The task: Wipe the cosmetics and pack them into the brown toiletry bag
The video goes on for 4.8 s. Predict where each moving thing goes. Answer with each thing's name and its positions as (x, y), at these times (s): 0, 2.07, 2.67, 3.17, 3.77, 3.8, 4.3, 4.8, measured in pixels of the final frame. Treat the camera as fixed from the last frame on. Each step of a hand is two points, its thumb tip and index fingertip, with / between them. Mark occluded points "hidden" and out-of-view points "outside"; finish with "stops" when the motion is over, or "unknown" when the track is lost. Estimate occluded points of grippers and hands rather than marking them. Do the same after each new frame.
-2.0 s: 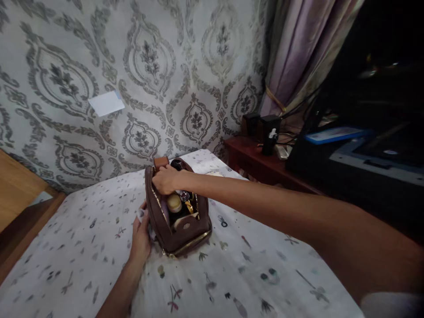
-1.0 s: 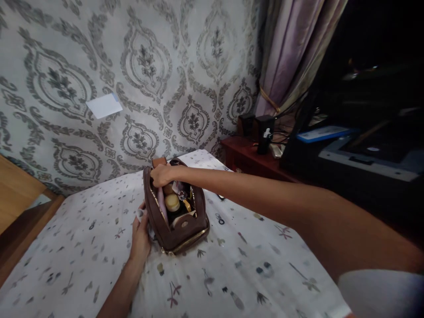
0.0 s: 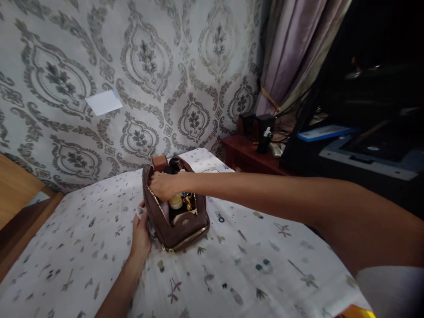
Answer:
small white wipe: (139, 211) (140, 213) (149, 206) (147, 208) (143, 201) (143, 200) (167, 200) (193, 211)
pink cosmetic tube: (164, 208) hidden hidden (165, 188) stops
left hand: (148, 207)/(151, 205) (150, 207)/(151, 203) (156, 201)/(158, 189) (154, 203)/(156, 191) (149, 196)/(152, 190) (149, 195)/(151, 190) (165, 192)/(174, 195) (177, 202)/(186, 210)

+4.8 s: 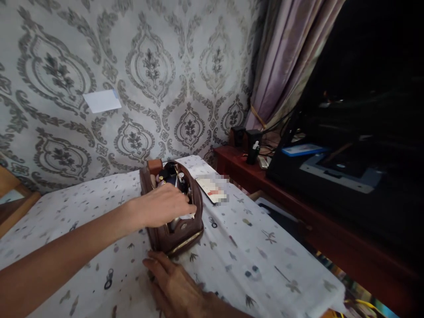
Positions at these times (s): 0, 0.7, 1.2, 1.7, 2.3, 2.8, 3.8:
brown toiletry bag: (174, 219) (174, 219) (174, 219) (174, 219) (174, 219) (174, 208) (174, 211)
small white wipe: (187, 216) (193, 215) (173, 188) (177, 190) (118, 201) (139, 200) hidden
left hand: (172, 205)/(181, 214) (174, 207)/(185, 209) (175, 188)/(177, 187) (173, 190)/(181, 182) (130, 193)/(130, 186) (147, 191)/(145, 180) unknown
right hand: (152, 292)/(140, 263) (152, 291)/(142, 277) (153, 292)/(143, 283) (152, 293)/(144, 284) (204, 188)/(197, 187) (176, 166)/(170, 167) (161, 166)/(162, 161)

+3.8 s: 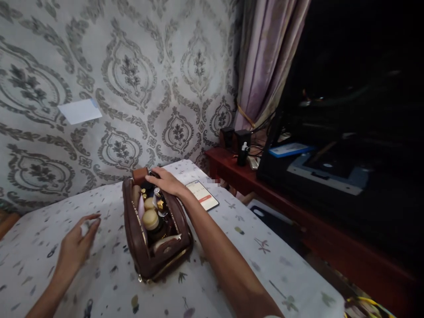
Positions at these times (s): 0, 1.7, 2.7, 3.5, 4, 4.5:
brown toiletry bag: (157, 226) (157, 225) (157, 226) (152, 222) (154, 226) (158, 236)
right hand: (143, 176)/(147, 170) (146, 175)/(145, 171) (148, 175)/(145, 169) (150, 172)/(141, 170) (148, 176)/(143, 180) (150, 177)/(150, 185)

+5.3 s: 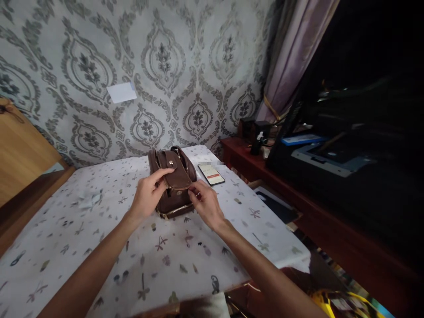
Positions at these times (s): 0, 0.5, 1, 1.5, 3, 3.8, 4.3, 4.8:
left hand: (167, 181)/(174, 172) (161, 185)/(172, 177) (177, 182)/(172, 170) (174, 188)/(174, 175) (159, 170)/(153, 158) (162, 151)/(161, 150) (154, 145)/(154, 152) (161, 151)/(160, 154)
right hand: (190, 191)/(185, 192) (181, 189)/(180, 186) (179, 188)/(183, 188) (180, 190)/(183, 188) (179, 158)/(174, 148) (170, 152)/(168, 154) stops

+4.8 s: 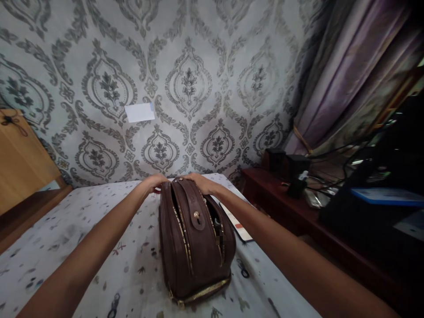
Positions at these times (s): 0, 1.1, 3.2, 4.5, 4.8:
left hand: (174, 181)/(172, 184) (172, 176)/(169, 178) (188, 178)/(184, 176) (192, 171)/(185, 172) (194, 172)/(189, 173)
right hand: (186, 188)/(182, 190) (184, 187)/(185, 189) (196, 203)/(187, 190) stops

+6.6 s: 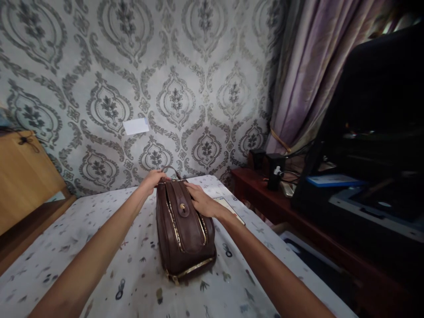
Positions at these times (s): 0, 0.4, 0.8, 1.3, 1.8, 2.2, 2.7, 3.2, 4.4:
left hand: (169, 174)/(166, 177) (183, 179)/(178, 177) (182, 177)/(176, 179) (183, 176)/(177, 179) (183, 176)/(176, 179) (184, 178)/(177, 180) (184, 177)/(177, 180) (185, 178)/(177, 181) (188, 180)/(179, 185)
right hand: (184, 198)/(175, 188) (187, 200)/(178, 188) (192, 201)/(183, 190) (193, 201)/(181, 193) (188, 203)/(181, 194) (188, 200)/(182, 194) (188, 199)/(182, 194) (192, 202)/(185, 194) (190, 204)/(182, 200)

